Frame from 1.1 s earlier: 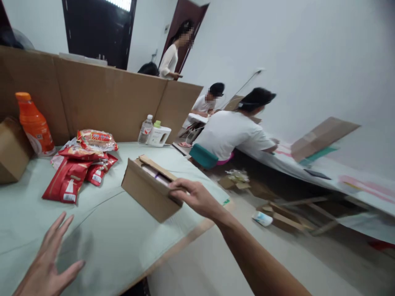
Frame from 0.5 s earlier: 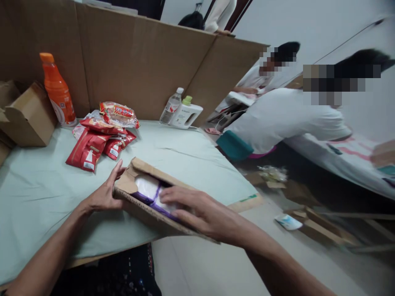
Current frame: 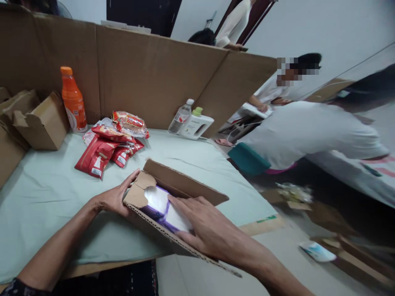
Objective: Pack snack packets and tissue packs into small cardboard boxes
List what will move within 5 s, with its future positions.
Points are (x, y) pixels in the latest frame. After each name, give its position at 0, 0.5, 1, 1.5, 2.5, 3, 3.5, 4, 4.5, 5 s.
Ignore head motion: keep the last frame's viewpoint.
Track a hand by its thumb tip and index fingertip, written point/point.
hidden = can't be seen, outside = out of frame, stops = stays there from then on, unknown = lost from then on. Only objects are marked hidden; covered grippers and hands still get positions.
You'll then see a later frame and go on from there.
small open cardboard box: (170, 215) (166, 224) (145, 223) (100, 217) (95, 231) (73, 239) outside (13, 160) stops
purple and white tissue pack: (177, 219) (176, 218) (165, 219) (190, 152) (139, 163) (139, 163) (139, 163) (139, 163) (139, 163) (133, 159)
purple and white tissue pack: (156, 202) (151, 209) (133, 212) (90, 212) (86, 222) (152, 184) (143, 187) (143, 184) (134, 180) (132, 181)
left hand: (136, 225)/(139, 168) (137, 238)/(130, 175) (115, 239)/(112, 180) (63, 238)/(65, 189) (69, 253)/(70, 189) (34, 276)/(45, 199) (21, 189)/outside (70, 207)/(57, 190) (118, 202)/(112, 177) (118, 194)/(112, 175)
right hand: (176, 226)/(163, 201) (173, 230)/(157, 194) (170, 233)/(153, 191) (200, 144)/(203, 118) (98, 231)/(82, 205) (158, 189)/(159, 173) (145, 204)/(159, 184) (146, 200)/(150, 185) (155, 181)/(157, 169) (139, 174)/(137, 164)

